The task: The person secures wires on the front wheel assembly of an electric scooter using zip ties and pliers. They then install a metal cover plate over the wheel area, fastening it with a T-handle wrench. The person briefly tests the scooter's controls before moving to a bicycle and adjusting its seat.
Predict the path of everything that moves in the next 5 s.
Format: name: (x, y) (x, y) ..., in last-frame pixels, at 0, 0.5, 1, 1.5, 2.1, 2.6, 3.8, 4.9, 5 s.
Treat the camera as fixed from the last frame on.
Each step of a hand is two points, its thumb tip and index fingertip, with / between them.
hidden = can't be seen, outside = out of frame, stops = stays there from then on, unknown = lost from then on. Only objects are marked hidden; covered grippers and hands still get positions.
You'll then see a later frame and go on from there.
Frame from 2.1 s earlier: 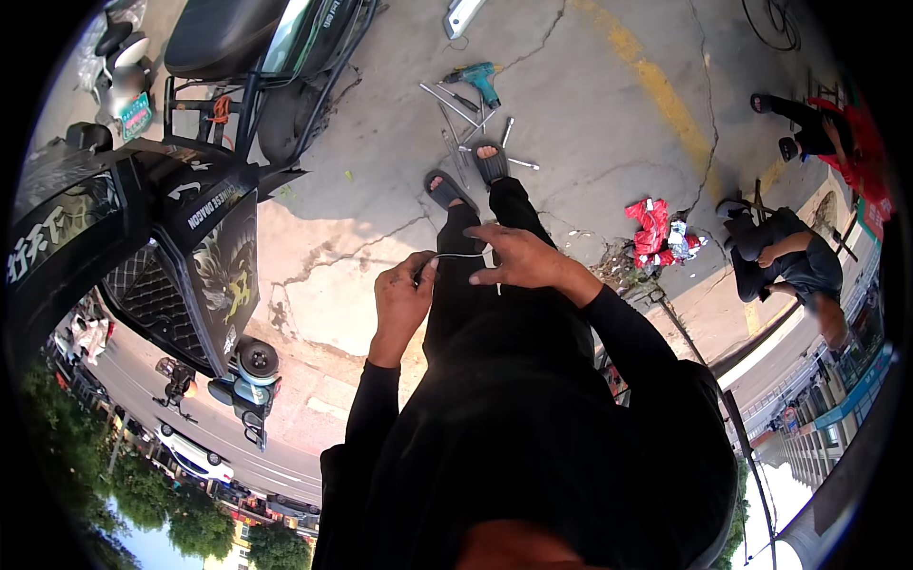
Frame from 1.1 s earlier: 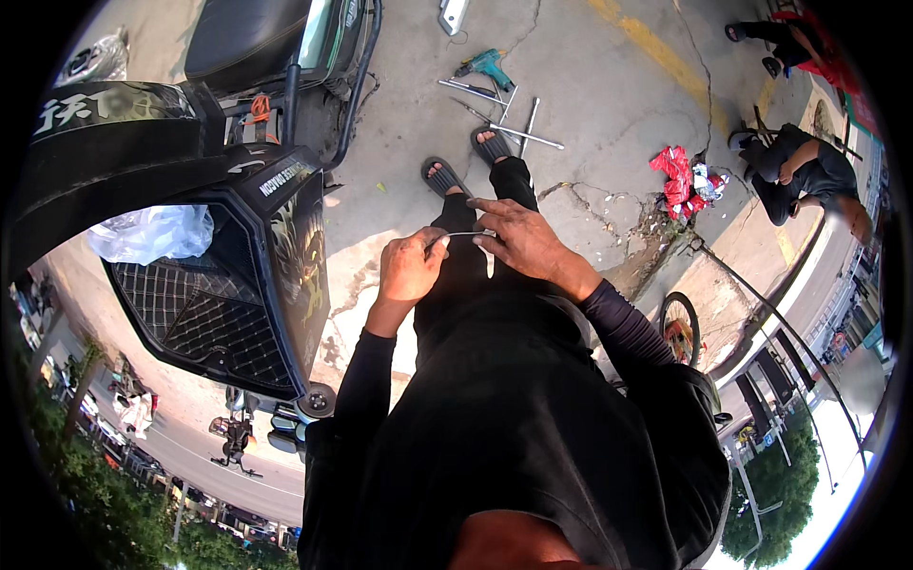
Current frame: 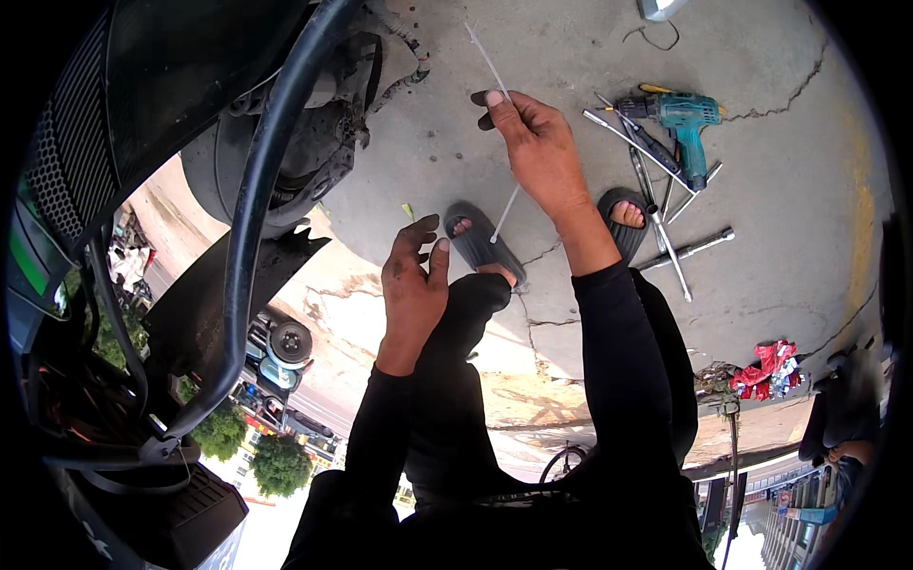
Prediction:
white zip tie: (511, 111) (442, 11) (422, 53) (433, 53) (407, 27) (414, 50) (381, 52) (388, 61) (387, 60)
left hand: (443, 239)/(432, 222) (420, 91)/(395, 68) (399, 73)/(381, 66) (383, 66)/(360, 70) (384, 88)/(363, 84) (378, 98)/(370, 76) (395, 69)/(344, 54) (378, 69)/(368, 62) (377, 69)/(368, 62)
right hand: (490, 97)/(485, 111) (395, 26)/(414, 26) outside (368, 22)/(382, 7) (360, 50)/(398, 38) (361, 46)/(397, 42) (367, 47)/(359, 43) (392, 66)/(382, 53) (395, 66)/(385, 51)

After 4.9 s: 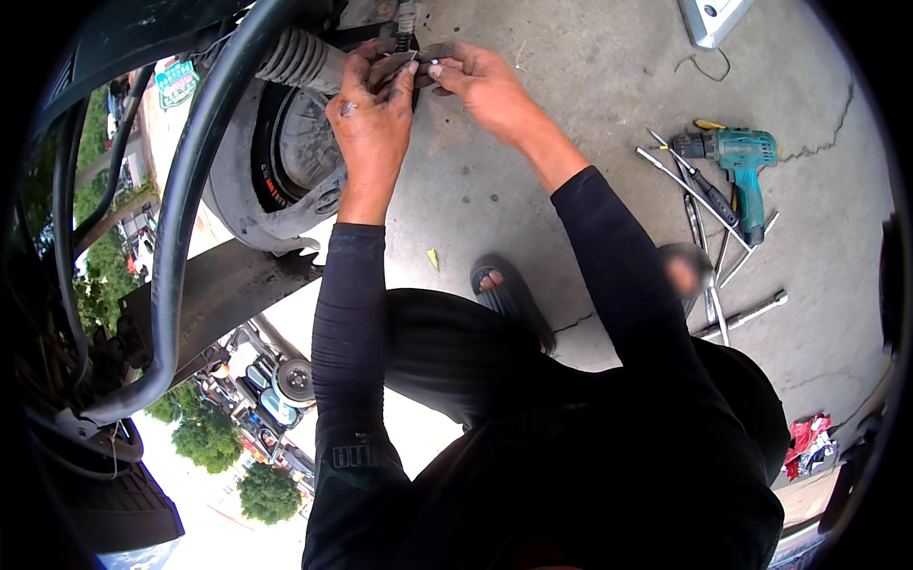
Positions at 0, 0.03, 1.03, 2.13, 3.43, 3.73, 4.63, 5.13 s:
left hand: (412, 65)/(401, 55) (411, 65)/(402, 56) (422, 63)/(423, 53) (433, 71)/(438, 59) (412, 73)/(418, 61) (423, 80)/(403, 82) (419, 74)/(339, 98) (412, 72)/(348, 101)
right hand: (430, 69)/(421, 57) (433, 69)/(424, 56) (443, 62)/(438, 51) (449, 66)/(447, 71) (430, 71)/(431, 70) (440, 60)/(443, 66) (438, 51)/(441, 65) (438, 44)/(443, 49)

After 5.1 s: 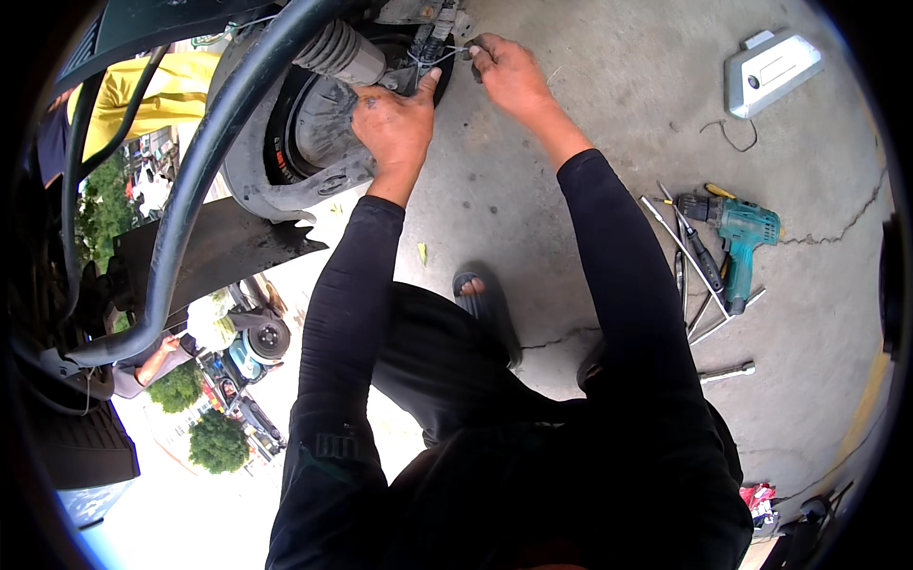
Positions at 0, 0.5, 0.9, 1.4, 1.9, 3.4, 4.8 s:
dark-handled pliers: hidden hidden hidden hidden hidden (419, 438) (434, 361)
left hand: (442, 72)/(373, 86) (442, 70)/(377, 91) (445, 70)/(379, 88) (430, 68)/(372, 90) (409, 69)/(361, 77) (463, 431)/(465, 432) (445, 367)/(452, 362)
right hand: (475, 49)/(479, 54) (478, 63)/(478, 73) (471, 82)/(467, 87) (444, 87)/(448, 97) (437, 104)/(447, 109) unknown

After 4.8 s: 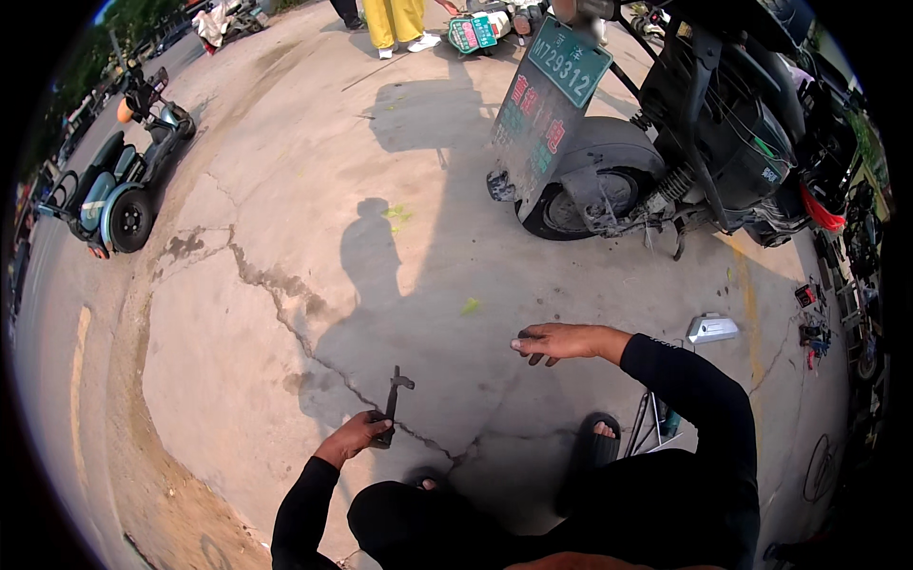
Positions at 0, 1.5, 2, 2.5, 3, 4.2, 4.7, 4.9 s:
dark-handled pliers: (391, 406) (686, 269) (676, 243) (673, 244) (662, 244) (654, 235) (672, 275) (669, 258)
left hand: (390, 422)/(390, 424) (685, 271)/(657, 282) (670, 243)/(669, 257) (657, 234)/(663, 247) (649, 231)/(653, 242) (613, 270)/(592, 263) (640, 262)/(618, 254) (666, 258)/(641, 271)
right hand: (518, 344)/(523, 347) (688, 294)/(665, 289) (667, 272)/(681, 255) (655, 254)/(670, 241) (645, 250)/(662, 239) (645, 253)/(652, 254) (656, 297)/(654, 296) (654, 288)/(657, 282)

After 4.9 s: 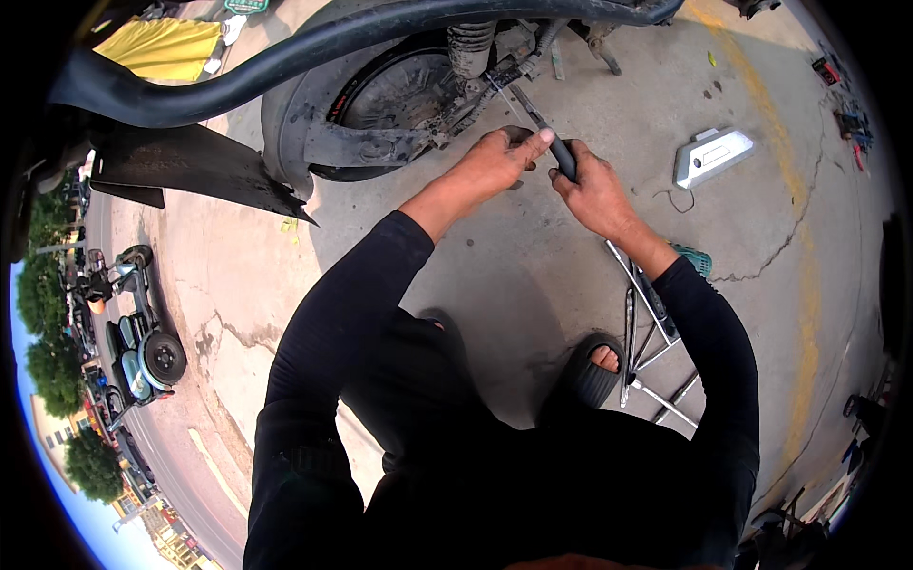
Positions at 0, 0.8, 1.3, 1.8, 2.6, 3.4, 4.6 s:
dark-handled pliers: (546, 133) (578, 135) (552, 106) (520, 103) (515, 102) (518, 107) (705, 311)
left hand: (546, 129)/(531, 152) (513, 110)/(503, 127) (516, 112)/(521, 117) (511, 115)/(515, 116) (511, 118)/(513, 113) (510, 127)/(514, 125) (552, 247)/(532, 245)
right hand: (555, 176)/(568, 155) (587, 160)/(589, 163) (586, 122)/(567, 99) (559, 109)/(541, 91) (545, 105)/(542, 92) (548, 118)/(557, 110) (676, 155)/(712, 153)

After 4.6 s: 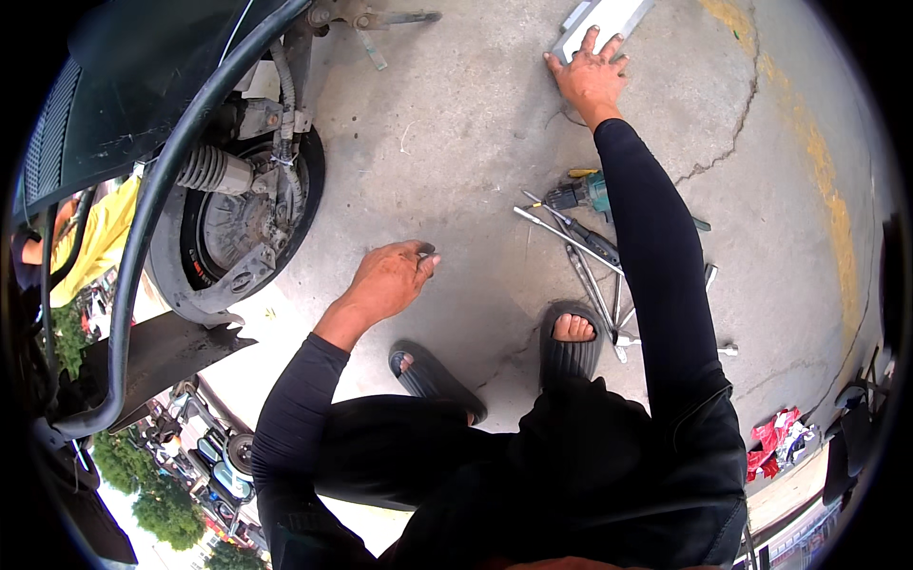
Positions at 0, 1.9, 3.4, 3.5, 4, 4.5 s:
silver cover plate: (602, 24) (414, 242) (338, 262) (369, 272) (417, 297) (369, 276)
left hand: (436, 263)/(425, 264) (403, 251)/(414, 224) (355, 261)/(343, 256) (366, 281)/(355, 273) (374, 325)/(375, 284) (372, 281)/(382, 252)
right hand: (552, 56)/(595, 27) (494, 151)/(496, 166) (424, 187)/(433, 171) (477, 141)/(475, 146) (462, 179)/(462, 175) (486, 137)/(451, 173)

